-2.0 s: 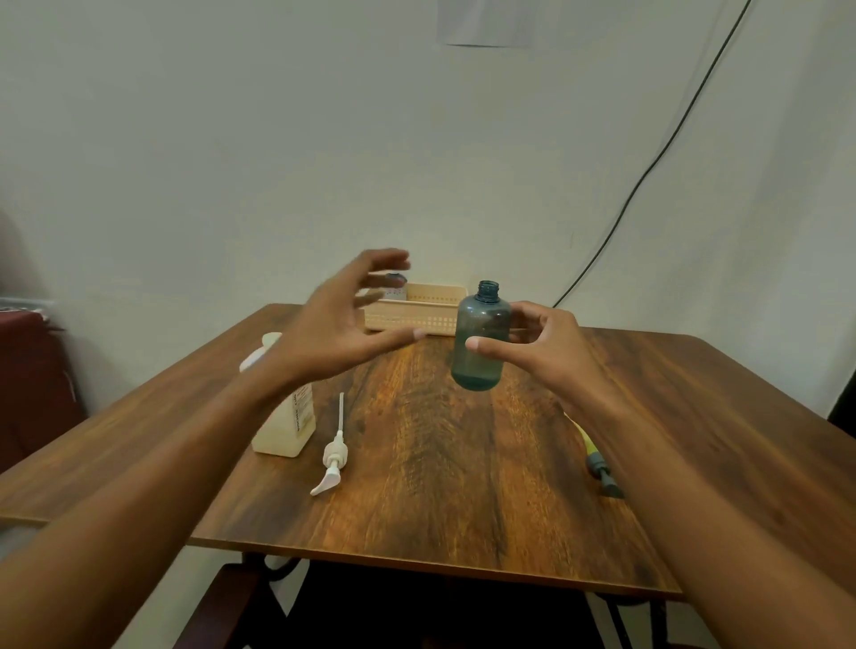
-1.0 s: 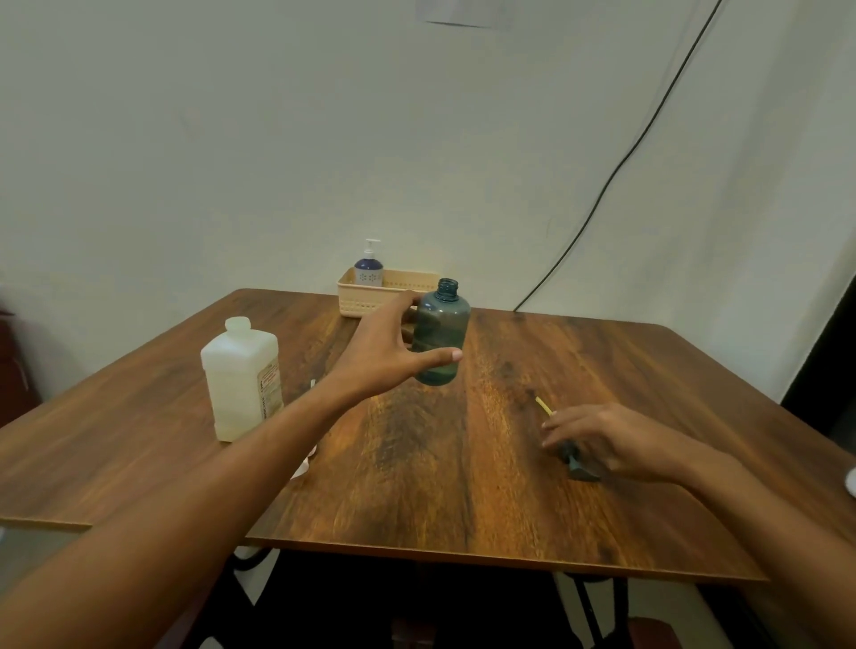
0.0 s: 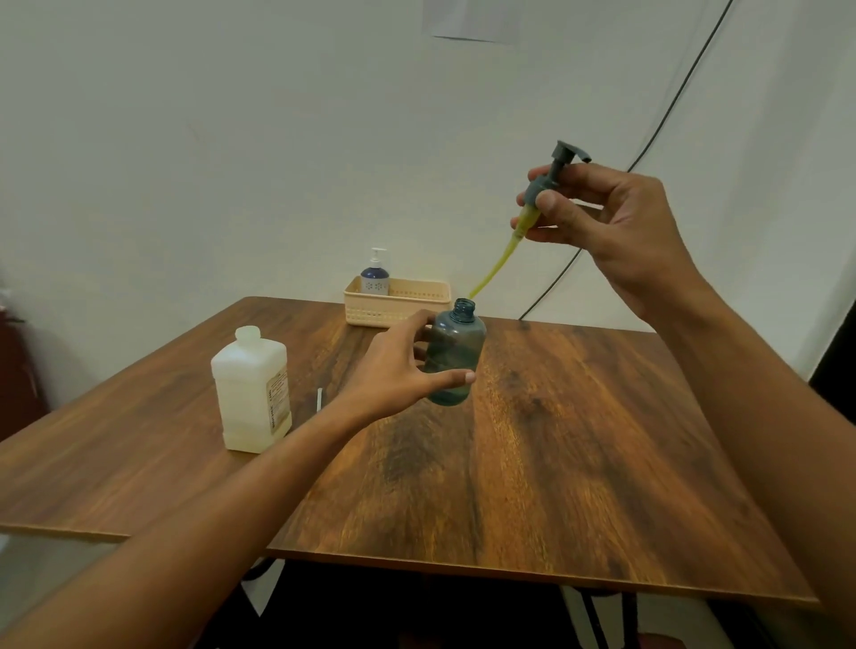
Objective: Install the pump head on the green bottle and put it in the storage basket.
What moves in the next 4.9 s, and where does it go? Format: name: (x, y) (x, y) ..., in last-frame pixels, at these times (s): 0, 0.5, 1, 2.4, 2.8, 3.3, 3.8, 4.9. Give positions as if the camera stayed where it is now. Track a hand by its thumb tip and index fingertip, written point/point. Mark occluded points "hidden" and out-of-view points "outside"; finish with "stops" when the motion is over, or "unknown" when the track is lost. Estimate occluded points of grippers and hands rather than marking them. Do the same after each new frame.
green bottle: (455, 355) (461, 355) (462, 365) (477, 357) (481, 353) (481, 350) (476, 333) (455, 249)
green pump head with yellow tube: (540, 193) (478, 286) (479, 306) (493, 291) (495, 285) (499, 282) (489, 271) (461, 213)
left hand: (470, 368)/(444, 315) (478, 366)/(451, 312) (481, 376)/(454, 322) (495, 367)/(467, 309) (502, 364)/(471, 295) (500, 361)/(468, 300) (497, 343)/(468, 295) (463, 257)/(446, 235)
right hand: (544, 202)/(536, 180) (480, 293)/(471, 269) (485, 312)/(470, 295) (475, 292)/(469, 285) (472, 294)/(479, 285) (477, 293)/(476, 285) (470, 281)/(478, 280) (456, 225)/(462, 219)

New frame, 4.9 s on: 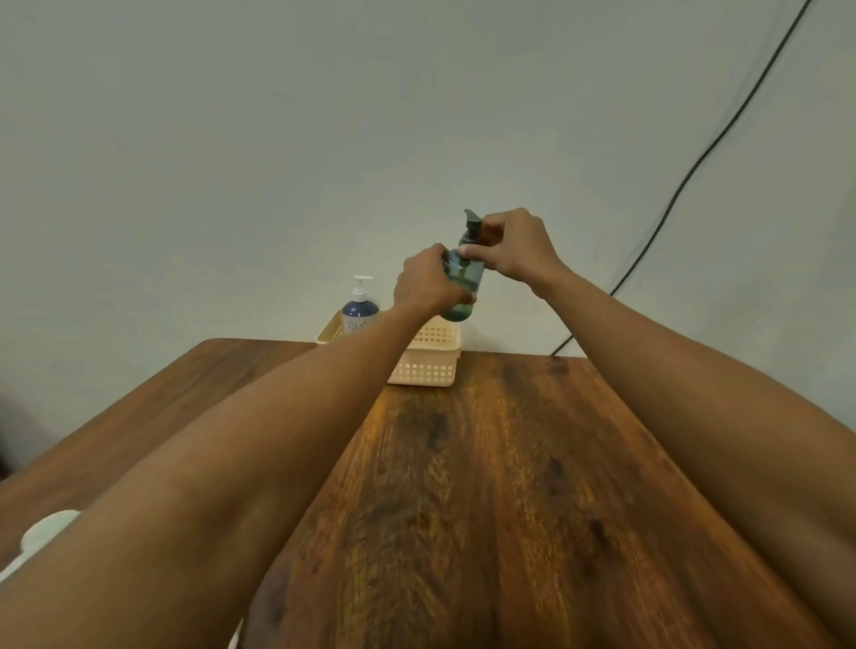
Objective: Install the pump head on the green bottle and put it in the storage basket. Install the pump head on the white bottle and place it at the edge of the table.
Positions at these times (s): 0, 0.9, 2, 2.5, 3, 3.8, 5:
green bottle: (463, 284) (440, 329) (416, 359) stops
green pump head with yellow tube: (469, 236) (441, 293) (427, 315) stops
white translucent bottle: (43, 538) (43, 538) (43, 538) (43, 538) (43, 538) (108, 617) (357, 573)
left hand: (475, 295)/(450, 262) (440, 331)/(430, 313) (423, 318)/(408, 246) (367, 391)/(357, 279) (116, 489)/(110, 371) outside/(100, 493) (406, 620)/(353, 435)
right hand: (462, 252)/(471, 241) (432, 302)/(443, 297) (443, 288)/(450, 249) (448, 323)/(446, 268) (266, 585)/(221, 539) (236, 627)/(197, 573) (483, 256)/(474, 211)

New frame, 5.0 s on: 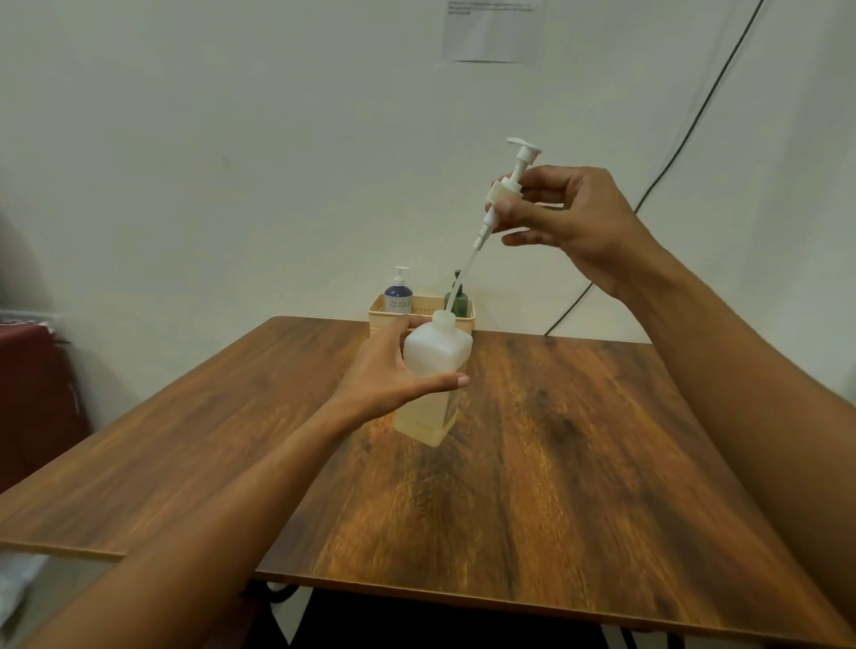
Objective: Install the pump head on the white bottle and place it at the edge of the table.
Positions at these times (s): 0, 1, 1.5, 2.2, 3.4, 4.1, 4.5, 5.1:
white translucent bottle: (433, 379) (449, 377) (455, 382) (462, 373) (466, 375) stops
white pump head with tube: (503, 195) (459, 295) (467, 300) (472, 291) (478, 288) (481, 290) stops
left hand: (464, 373)/(430, 315) (484, 358)/(453, 310) (490, 364)/(457, 309) (498, 358)/(463, 302) (500, 354)/(468, 302) (502, 360)/(470, 302) (505, 353)/(470, 297) (508, 356)/(473, 298)
right hand: (502, 208)/(498, 196) (461, 308)/(454, 293) (448, 311)/(457, 298) (465, 297)/(457, 279) (464, 307)/(483, 292) (464, 304)/(491, 302) (478, 294)/(478, 285) (489, 301)/(478, 285)

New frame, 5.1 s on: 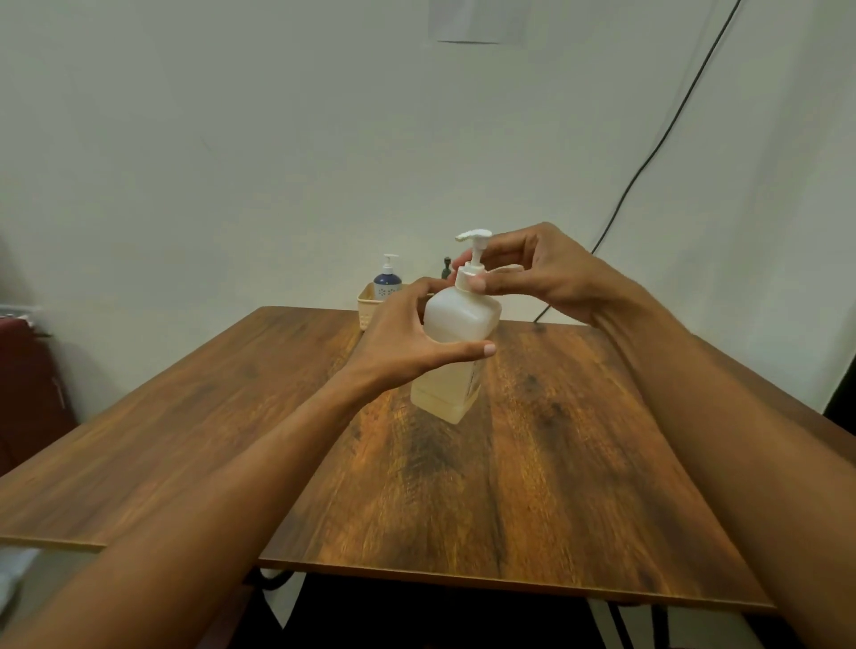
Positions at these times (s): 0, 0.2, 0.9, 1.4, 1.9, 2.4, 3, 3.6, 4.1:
white translucent bottle: (455, 355) (457, 358) (460, 355) (460, 354) (465, 363) (472, 342) (530, 298) (558, 303) (555, 303)
white pump head with tube: (471, 274) (473, 275) (476, 277) (476, 275) (477, 284) (489, 271) (541, 247) (562, 269) (561, 270)
left hand: (491, 338)/(457, 282) (493, 341)/(459, 289) (497, 340)/(463, 286) (496, 337)/(462, 284) (500, 348)/(466, 289) (510, 329)/(480, 284) (561, 289)/(526, 260) (571, 299)/(549, 276) (565, 298)/(546, 281)
right hand: (473, 284)/(461, 269) (449, 293)/(485, 281) (472, 269)/(462, 262) (464, 274)/(461, 261) (465, 282)/(467, 283) (484, 270)/(481, 262) (542, 248)/(539, 240) (564, 270)/(560, 265) (565, 272)/(562, 265)

